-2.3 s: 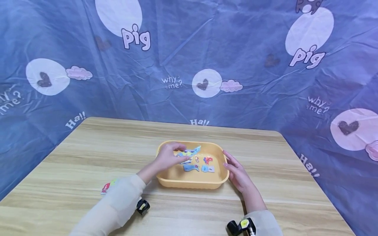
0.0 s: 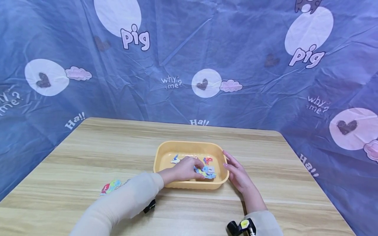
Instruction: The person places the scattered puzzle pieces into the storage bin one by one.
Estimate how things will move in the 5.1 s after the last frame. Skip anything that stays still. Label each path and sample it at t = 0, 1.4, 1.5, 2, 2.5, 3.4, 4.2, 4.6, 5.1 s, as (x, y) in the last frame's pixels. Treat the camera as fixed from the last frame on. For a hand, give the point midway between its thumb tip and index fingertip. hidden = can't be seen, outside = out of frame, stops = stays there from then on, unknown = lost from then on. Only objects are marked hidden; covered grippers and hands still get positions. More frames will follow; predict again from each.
left hand: (208, 175) (208, 176) (208, 174) (204, 164) (196, 154) (168, 152) (137, 157) (123, 165) (111, 172)

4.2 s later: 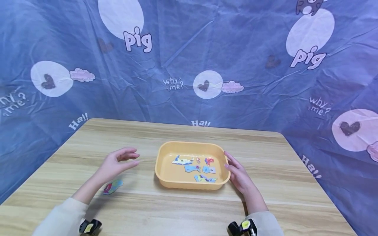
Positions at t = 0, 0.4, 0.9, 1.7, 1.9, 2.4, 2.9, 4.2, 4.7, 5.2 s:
red, green and blue puzzle piece: (113, 187) (113, 187) (113, 187) (113, 187) (113, 187) (113, 187) (112, 184) (112, 181) (115, 180) (118, 176)
left hand: (139, 157) (125, 165) (114, 172) (112, 181) (112, 183) (111, 190) (112, 190) (112, 188) (115, 186) (118, 181)

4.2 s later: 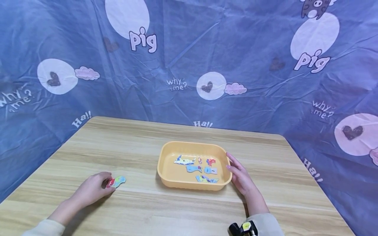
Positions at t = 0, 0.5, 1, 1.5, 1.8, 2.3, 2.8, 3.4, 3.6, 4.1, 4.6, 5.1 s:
red, green and blue puzzle piece: (116, 182) (119, 181) (122, 177) (126, 170) (130, 164) (140, 156) (151, 150) (167, 149) (172, 151) (183, 156) (187, 160) (189, 163)
left hand: (115, 188) (118, 186) (121, 182) (126, 173) (129, 167) (138, 160) (150, 152) (168, 152) (173, 153) (184, 159) (189, 163) (189, 166)

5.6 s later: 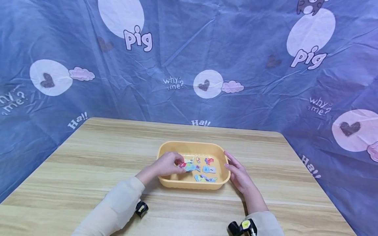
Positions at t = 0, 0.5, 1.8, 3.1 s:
red, green and blue puzzle piece: (186, 167) (184, 169) (182, 176) (182, 178)
left hand: (188, 170) (186, 173) (182, 179) (185, 174)

